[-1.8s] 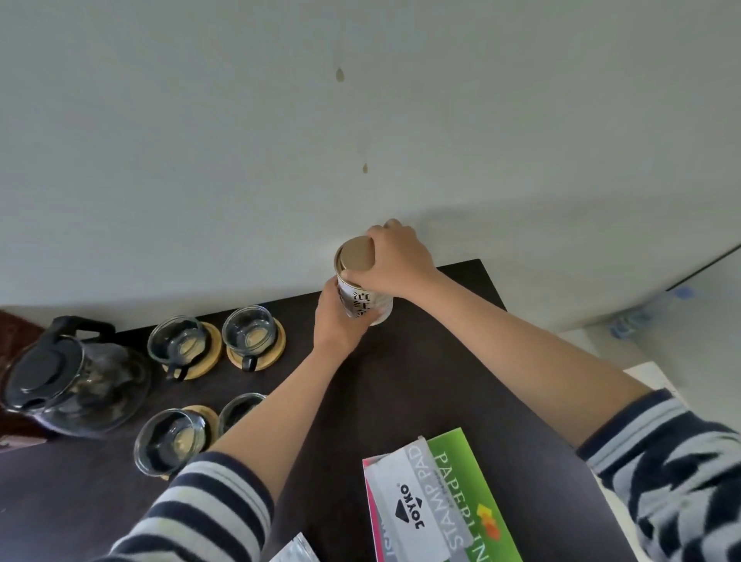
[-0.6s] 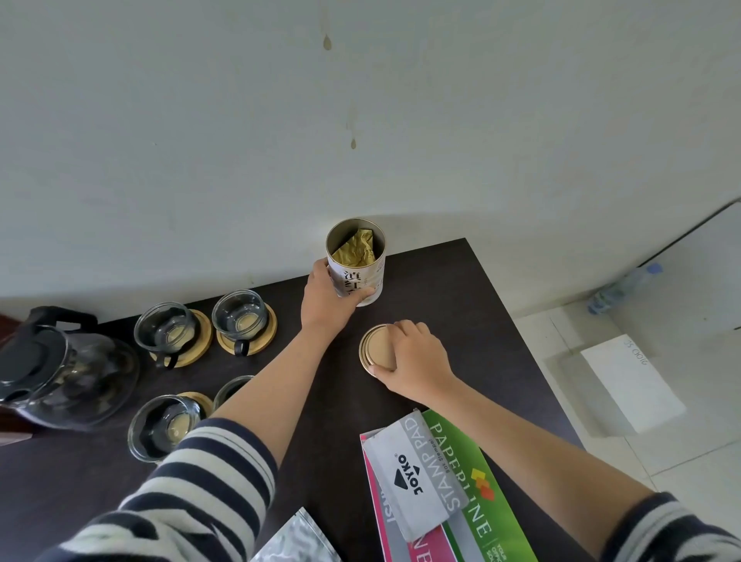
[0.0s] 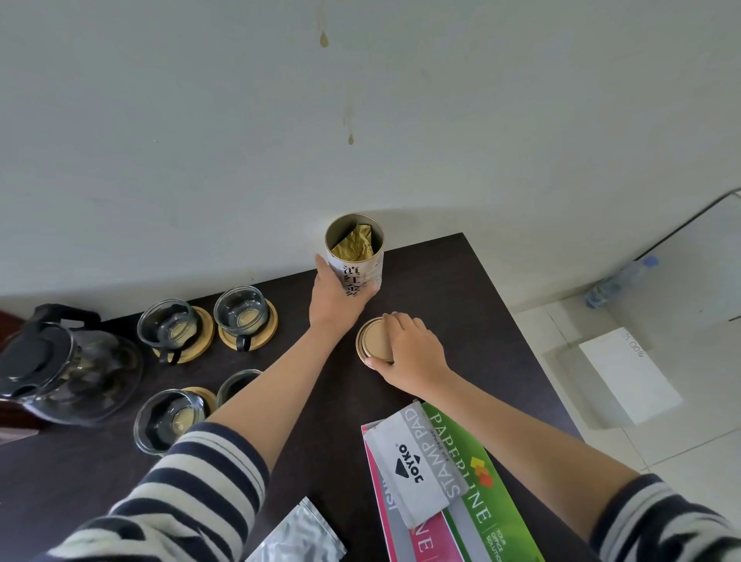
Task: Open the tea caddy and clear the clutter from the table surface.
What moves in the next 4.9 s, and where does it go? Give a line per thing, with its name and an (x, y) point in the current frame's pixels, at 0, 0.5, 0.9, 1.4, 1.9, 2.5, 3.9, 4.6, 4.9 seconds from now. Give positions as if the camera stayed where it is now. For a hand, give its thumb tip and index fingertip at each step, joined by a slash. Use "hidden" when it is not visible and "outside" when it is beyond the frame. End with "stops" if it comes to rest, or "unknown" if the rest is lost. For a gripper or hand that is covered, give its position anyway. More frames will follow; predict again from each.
bunch of silver foil packets: (296, 538) (296, 538) (296, 538) (255, 512) (259, 522) (258, 518) (358, 477) (605, 550) (579, 546)
left hand: (376, 286)/(331, 257) (345, 351)/(308, 311) outside/(160, 560) outside outside outside outside outside outside
right hand: (365, 356)/(385, 309) (361, 397)/(375, 352) outside/(315, 509) outside outside outside outside outside outside

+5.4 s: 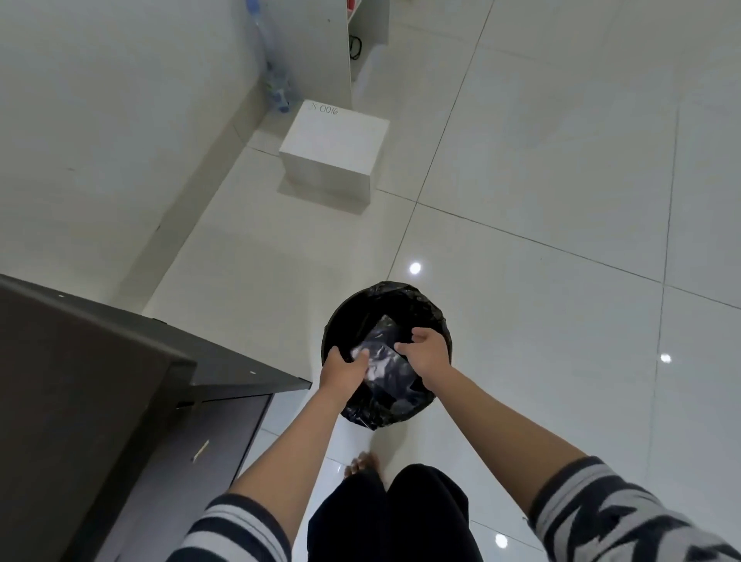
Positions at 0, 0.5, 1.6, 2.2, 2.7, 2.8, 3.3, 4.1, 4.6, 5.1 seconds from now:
right hand: (393, 348)/(410, 334) (418, 360)/(438, 343) outside outside outside outside outside outside unknown

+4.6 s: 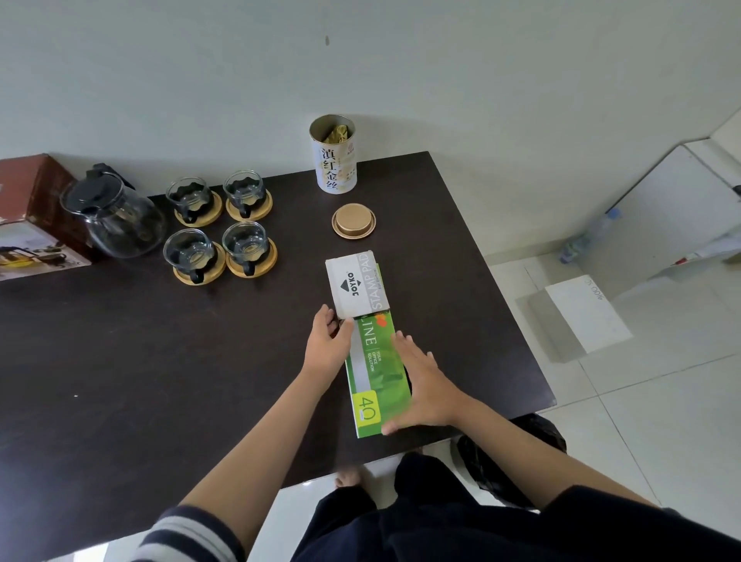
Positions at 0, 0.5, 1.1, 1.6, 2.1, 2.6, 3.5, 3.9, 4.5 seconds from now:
white Joyko stamp pad box: (357, 284) (357, 284) (357, 284) (356, 284) (358, 289) (367, 273) (409, 172) (407, 166) (407, 162)
green Paperline receipt book: (373, 353) (371, 351) (373, 352) (372, 357) (374, 359) (384, 344) (431, 224) (425, 217) (424, 210)
pink Paperline receipt book: hidden hidden hidden (409, 396) (410, 400) (422, 382) (462, 244) (454, 238) (453, 233)
left hand: (350, 318)/(324, 306) (356, 331)/(329, 308) (341, 308)/(321, 293) (345, 304)/(332, 288) (348, 303)/(352, 298) (346, 291)/(340, 277) (400, 186)/(398, 180) (397, 179)/(402, 176) (402, 172)/(401, 172)
right hand: (375, 429)/(389, 332) (379, 440)/(395, 347) (364, 324)/(399, 290) (372, 297)/(370, 286) (378, 294)/(374, 299) (380, 277)/(381, 270) (424, 172)/(423, 168) (418, 170)/(416, 170) (422, 169)/(427, 163)

